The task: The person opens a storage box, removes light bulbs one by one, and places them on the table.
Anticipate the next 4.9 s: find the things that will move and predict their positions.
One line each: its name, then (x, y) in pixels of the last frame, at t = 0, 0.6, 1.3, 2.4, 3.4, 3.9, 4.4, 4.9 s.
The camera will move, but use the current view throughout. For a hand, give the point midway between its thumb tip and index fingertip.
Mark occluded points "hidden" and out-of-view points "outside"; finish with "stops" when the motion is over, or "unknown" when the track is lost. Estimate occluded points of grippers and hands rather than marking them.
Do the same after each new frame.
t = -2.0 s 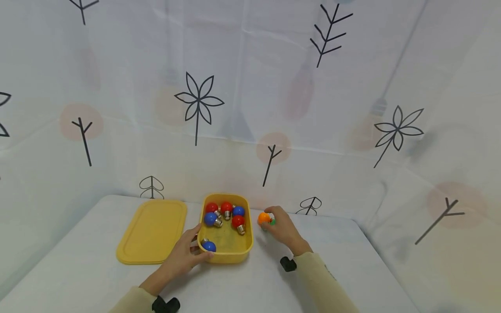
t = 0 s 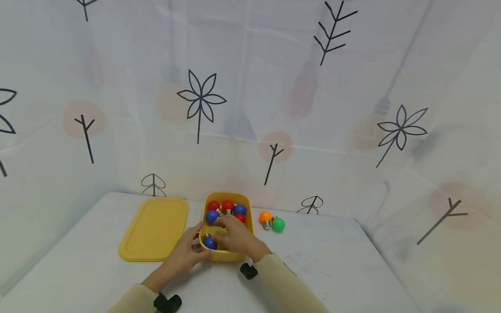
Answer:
blue light bulb: (210, 242) (210, 241) (210, 236) (212, 234) (218, 227) (237, 216) (267, 209) (286, 213)
right hand: (219, 232) (217, 233) (217, 237) (217, 237) (221, 230) (242, 218) (273, 212) (293, 215)

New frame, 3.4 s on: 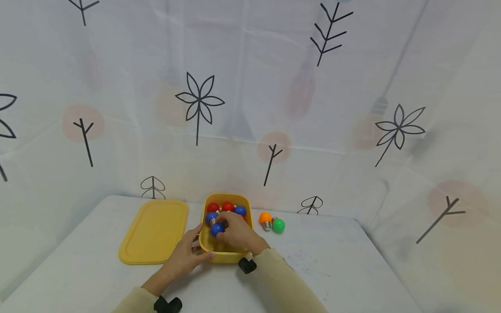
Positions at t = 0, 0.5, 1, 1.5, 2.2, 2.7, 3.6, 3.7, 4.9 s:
blue light bulb: (218, 229) (236, 217) (266, 210) (285, 214) (292, 223) (291, 227) stops
right hand: (221, 232) (242, 219) (272, 212) (292, 216) (299, 223) (299, 227) (298, 225) (298, 225) (260, 217)

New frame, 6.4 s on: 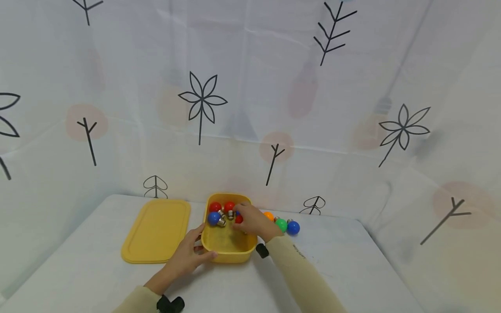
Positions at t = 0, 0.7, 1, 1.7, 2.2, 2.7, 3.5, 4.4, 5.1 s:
red light bulb: (240, 220) (239, 221) (237, 229) (233, 232) (232, 232) (232, 229) (252, 211) (293, 211) (304, 218)
right hand: (239, 220) (240, 225) (239, 228) (233, 235) (233, 236) (233, 233) (253, 213) (297, 211) (308, 217)

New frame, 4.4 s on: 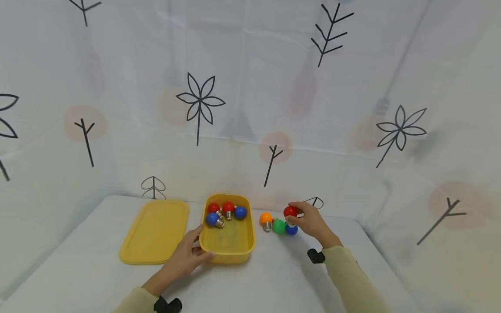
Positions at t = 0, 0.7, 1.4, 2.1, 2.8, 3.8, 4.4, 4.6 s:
red light bulb: (291, 212) (302, 219) (303, 226) stops
right hand: (295, 212) (306, 218) (308, 225) (308, 226) (302, 218) (267, 214) (242, 210) (235, 210)

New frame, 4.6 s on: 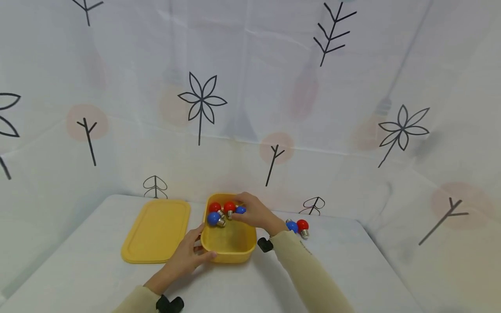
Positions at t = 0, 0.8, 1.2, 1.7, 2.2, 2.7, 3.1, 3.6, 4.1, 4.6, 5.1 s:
blue light bulb: (214, 219) (214, 219) (214, 219) (214, 220) (214, 221) (214, 214) (223, 207) (236, 205) (253, 210) (264, 218) (269, 227)
right hand: (236, 210) (223, 214) (219, 219) (217, 223) (216, 225) (218, 217) (226, 210) (241, 208) (258, 212) (269, 219) (274, 228)

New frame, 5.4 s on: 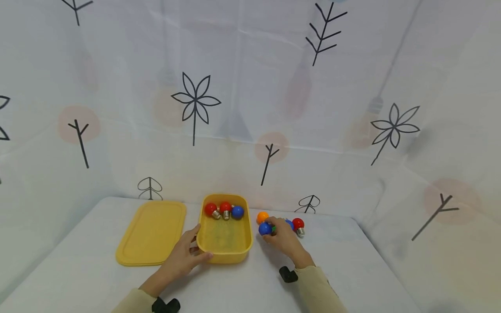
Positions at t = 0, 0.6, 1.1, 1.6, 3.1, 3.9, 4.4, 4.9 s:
blue light bulb: (265, 229) (265, 233) (266, 234) (265, 235) (259, 240) (259, 240) hidden hidden
right hand: (270, 230) (269, 234) (270, 234) (270, 235) (262, 223) (238, 206) (224, 205) (218, 209)

